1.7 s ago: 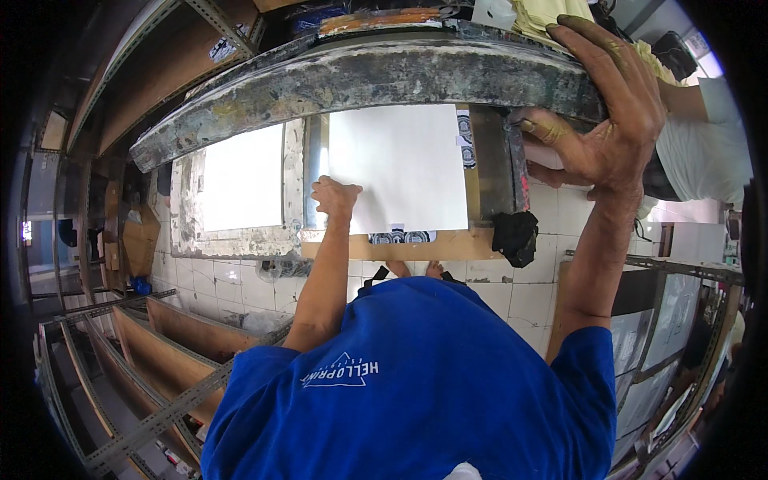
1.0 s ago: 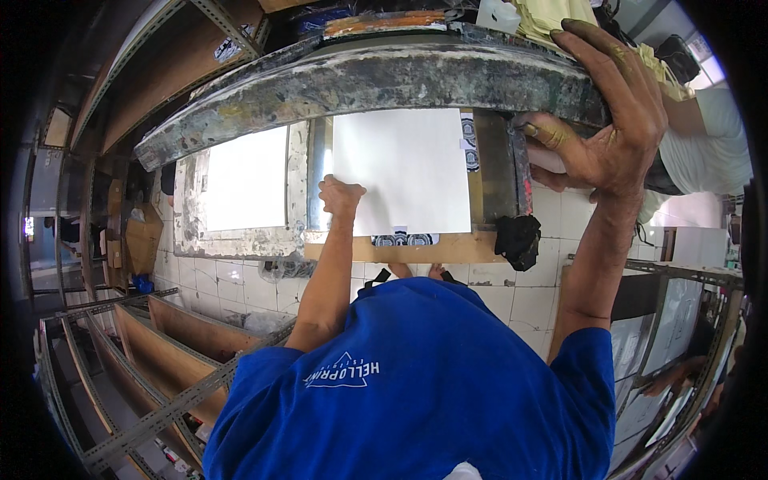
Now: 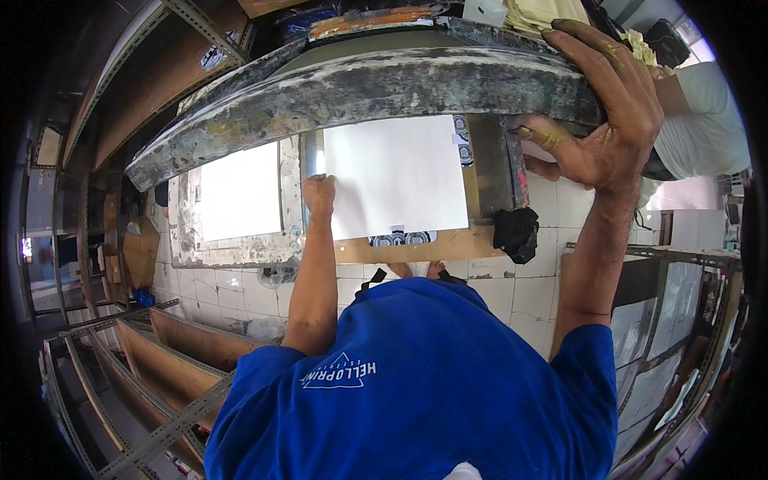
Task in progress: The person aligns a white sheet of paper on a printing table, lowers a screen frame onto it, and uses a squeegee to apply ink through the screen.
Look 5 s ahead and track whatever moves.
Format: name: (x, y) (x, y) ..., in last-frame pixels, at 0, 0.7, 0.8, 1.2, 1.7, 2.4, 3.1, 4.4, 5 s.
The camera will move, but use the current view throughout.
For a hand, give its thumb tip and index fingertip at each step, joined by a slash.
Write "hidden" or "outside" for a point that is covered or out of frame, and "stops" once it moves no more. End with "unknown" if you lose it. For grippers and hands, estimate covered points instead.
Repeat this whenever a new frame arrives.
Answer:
ink-stained screen printing frame: (370, 74) (368, 79) (368, 80) (365, 80) (352, 88) (343, 91) stops

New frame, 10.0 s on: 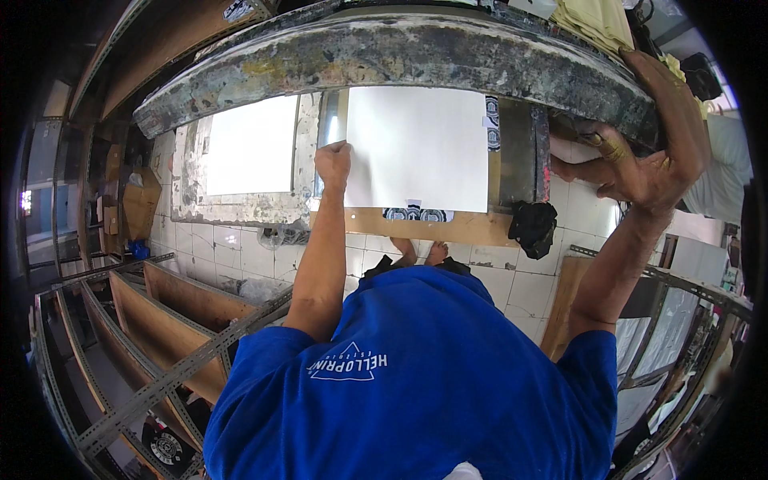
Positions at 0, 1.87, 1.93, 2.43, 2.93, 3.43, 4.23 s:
ink-stained screen printing frame: (396, 47) (395, 48) (395, 48) (399, 47) (424, 47) (454, 39) (435, 45)
white sheet of paper: (418, 146) (417, 146) (417, 146) (420, 146) (538, 147) stops
left hand: (347, 145)/(343, 143) (347, 146)/(338, 138) (346, 145)/(337, 138) (346, 148)/(335, 140) (358, 139)/(348, 127) unknown
right hand: (599, 119)/(632, 50) (608, 119)/(634, 53) (607, 118)/(633, 52) (610, 122)/(630, 46) (582, 124)/(634, 55) (569, 102)/(638, 40) (597, 131)/(631, 32)

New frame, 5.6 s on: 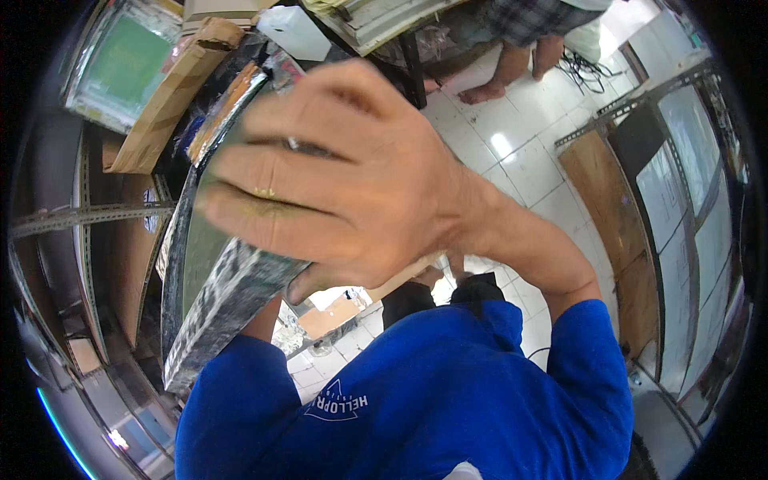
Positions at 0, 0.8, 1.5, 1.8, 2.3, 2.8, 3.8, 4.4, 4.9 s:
ink-stained screen printing frame: (216, 246) (260, 196) stops
right hand: (297, 261)/(249, 188) (341, 127)/(336, 122) (345, 133)/(340, 129) (347, 135)/(338, 130) (347, 138)/(335, 131) (351, 135)/(336, 133) (343, 136)/(340, 129) (347, 136)/(333, 131) (346, 137)/(331, 131)

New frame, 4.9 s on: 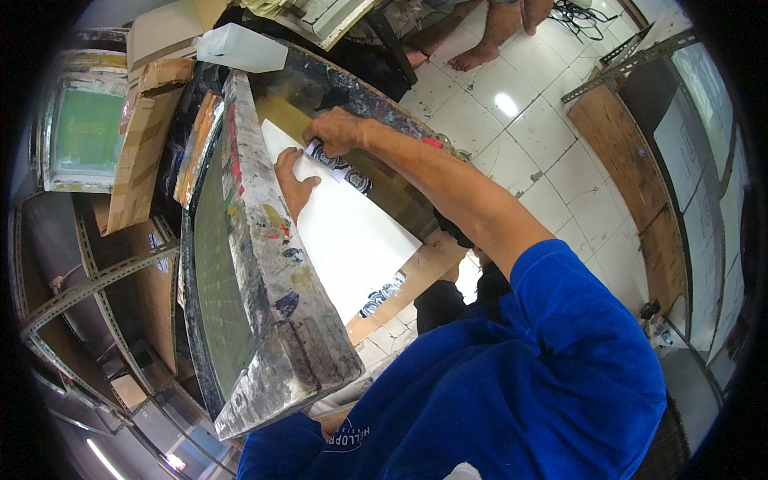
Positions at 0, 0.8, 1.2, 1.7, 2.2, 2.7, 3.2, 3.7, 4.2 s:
right hand: (327, 149)/(309, 145) (329, 152)/(311, 145) (330, 147)/(318, 129) (324, 152)/(313, 127) (327, 146)/(316, 116) (321, 149)/(315, 120) (326, 144)/(319, 121) (333, 153)/(320, 126) (336, 155)/(324, 126)

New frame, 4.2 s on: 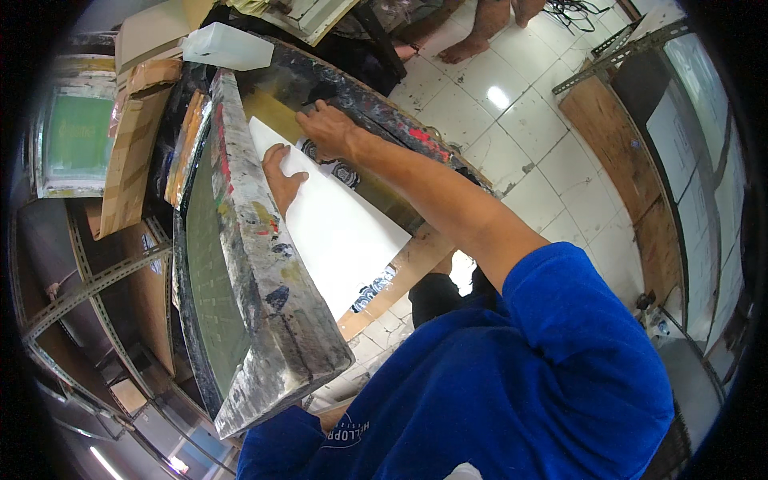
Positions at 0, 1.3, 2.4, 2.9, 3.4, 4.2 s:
ink-stained screen printing frame: (233, 252) (233, 252) (233, 252) (233, 252) (233, 252) (238, 281)
left hand: (303, 175)/(288, 148) (302, 176)/(287, 150) (302, 179)/(286, 152) (304, 179)/(287, 153) (304, 179)/(288, 154) (306, 229)/(288, 212)
right hand: (322, 153)/(309, 124) (338, 169)/(318, 134) (318, 152)/(305, 147) (309, 146)/(297, 134) (310, 149)/(300, 129) (293, 383)/(277, 405)

